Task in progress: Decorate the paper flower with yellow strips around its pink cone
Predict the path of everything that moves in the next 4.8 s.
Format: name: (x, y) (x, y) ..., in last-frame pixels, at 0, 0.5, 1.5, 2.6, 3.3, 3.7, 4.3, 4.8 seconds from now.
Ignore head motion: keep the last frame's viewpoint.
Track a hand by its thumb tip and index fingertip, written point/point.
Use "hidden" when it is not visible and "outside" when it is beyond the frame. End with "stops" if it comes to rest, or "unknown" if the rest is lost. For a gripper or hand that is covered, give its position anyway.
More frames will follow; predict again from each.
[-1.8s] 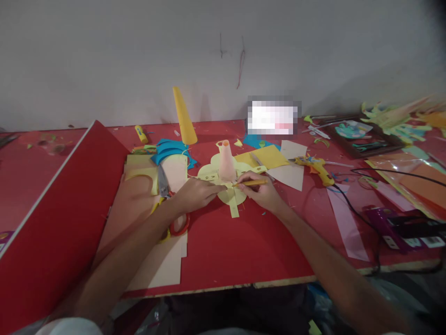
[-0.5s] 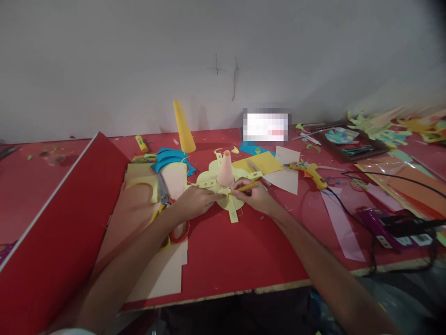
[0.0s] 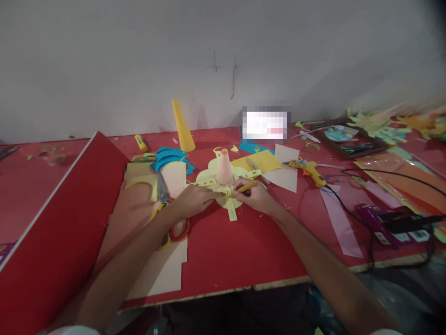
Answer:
yellow pen: (245, 188) (246, 193) (250, 201) (250, 202) (249, 198) (249, 198) (249, 199) (245, 201)
left hand: (210, 198)/(223, 196) (211, 203)/(227, 206) (212, 208)/(229, 213) (213, 208)/(230, 212) (215, 189)/(220, 174) (213, 191)/(224, 180) (216, 205)/(227, 210) (214, 205)/(227, 209)
right hand: (233, 194)/(235, 194) (234, 199)/(235, 200) (238, 207)/(241, 209) (238, 209)/(241, 211) (237, 193)/(230, 186) (238, 193)/(229, 186) (234, 207)/(237, 207) (235, 208)/(238, 210)

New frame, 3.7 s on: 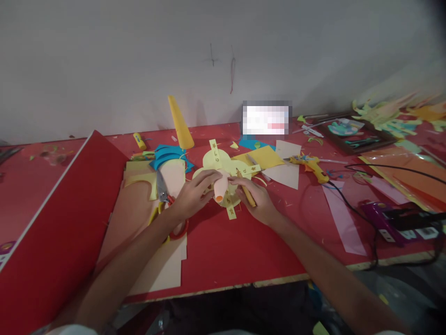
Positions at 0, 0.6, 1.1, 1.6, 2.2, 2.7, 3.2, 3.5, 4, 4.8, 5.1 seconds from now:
yellow paper flower with pink cone: (222, 181) (221, 174) (222, 174) (222, 174) (223, 174) (228, 176) stops
yellow pen: (248, 195) (248, 196) (245, 198) (246, 197) (270, 188) (279, 169) (255, 182) stops
left hand: (212, 189)/(223, 177) (215, 202)/(227, 207) (214, 203)/(227, 207) (214, 203)/(227, 208) (216, 173)/(207, 152) (232, 157)/(229, 149) (226, 157)/(227, 160) (224, 156)/(228, 162) (226, 157)/(225, 165) stops
right hand: (237, 191)/(228, 184) (233, 205)/(237, 205) (234, 205)/(238, 207) (233, 204)/(237, 206) (252, 185)/(252, 190) (267, 160)/(265, 157) (243, 179)/(240, 174) (239, 181)/(236, 176) (237, 182)/(233, 177) (239, 180)/(237, 174) (240, 179)/(239, 175)

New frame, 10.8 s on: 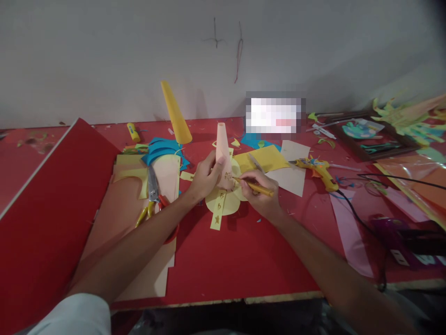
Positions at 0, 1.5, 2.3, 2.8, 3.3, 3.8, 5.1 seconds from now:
yellow pen: (255, 187) (246, 193) (244, 193) (245, 191) (262, 188) (257, 187) (256, 192)
left hand: (223, 158)/(225, 164) (226, 158)/(227, 160) (226, 158)/(228, 160) (226, 158)/(228, 161) (222, 157)/(232, 161) (230, 165)/(238, 163) (229, 166)/(237, 164)
right hand: (241, 182)/(240, 181) (234, 190)/(230, 185) (232, 190)/(227, 186) (234, 187)/(230, 185) (249, 182)/(245, 176) (250, 187)/(244, 170) (249, 190)/(241, 175)

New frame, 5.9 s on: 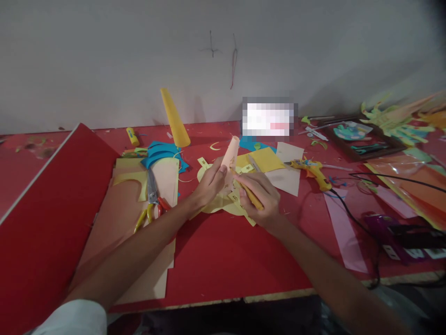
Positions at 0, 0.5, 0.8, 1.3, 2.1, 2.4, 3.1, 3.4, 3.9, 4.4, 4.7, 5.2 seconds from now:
yellow pen: (250, 195) (251, 195) (251, 195) (250, 195) (251, 193) (251, 193) (249, 195) (250, 195) (249, 195) (252, 192) (276, 179) (284, 173)
left hand: (226, 167)/(234, 164) (226, 166)/(233, 166) (225, 166)/(232, 167) (225, 166)/(233, 166) (224, 165)/(231, 167) (224, 165)/(231, 165) (224, 165)/(232, 163) (224, 165)/(232, 165) (223, 164)/(232, 163) (224, 164)/(231, 165) (225, 159)/(228, 160) (235, 160)/(231, 155)
right hand: (242, 190)/(233, 176) (243, 191)/(235, 177) (243, 191)/(235, 177) (242, 191)/(231, 179) (243, 191)/(235, 176) (243, 191)/(235, 178) (242, 192)/(233, 179) (241, 192)/(232, 181) (242, 192)/(232, 183) (244, 189)/(236, 182) (267, 173)/(261, 163) (277, 167)/(270, 157)

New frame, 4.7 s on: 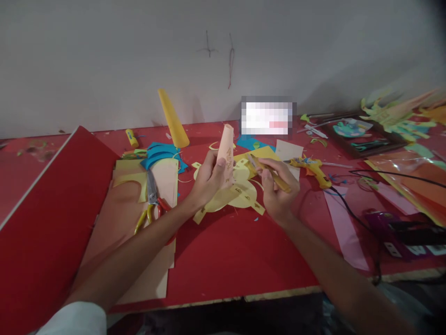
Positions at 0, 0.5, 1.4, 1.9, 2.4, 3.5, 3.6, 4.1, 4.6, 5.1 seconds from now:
yellow pen: (275, 178) (282, 171) (249, 193) (243, 194) (243, 194) (242, 194) (242, 194) (240, 193) (241, 194) (240, 197)
left hand: (223, 159)/(226, 159) (233, 159)/(229, 155) (220, 161)/(226, 158) stops
right hand: (265, 171)/(259, 162) (275, 165)/(268, 156) (240, 190)/(237, 183) (235, 192)/(231, 187) (234, 191)/(231, 185) (234, 193)/(229, 188) (233, 193)/(230, 188) (233, 192)/(229, 187) (233, 193)/(228, 187) (230, 195)/(226, 191)

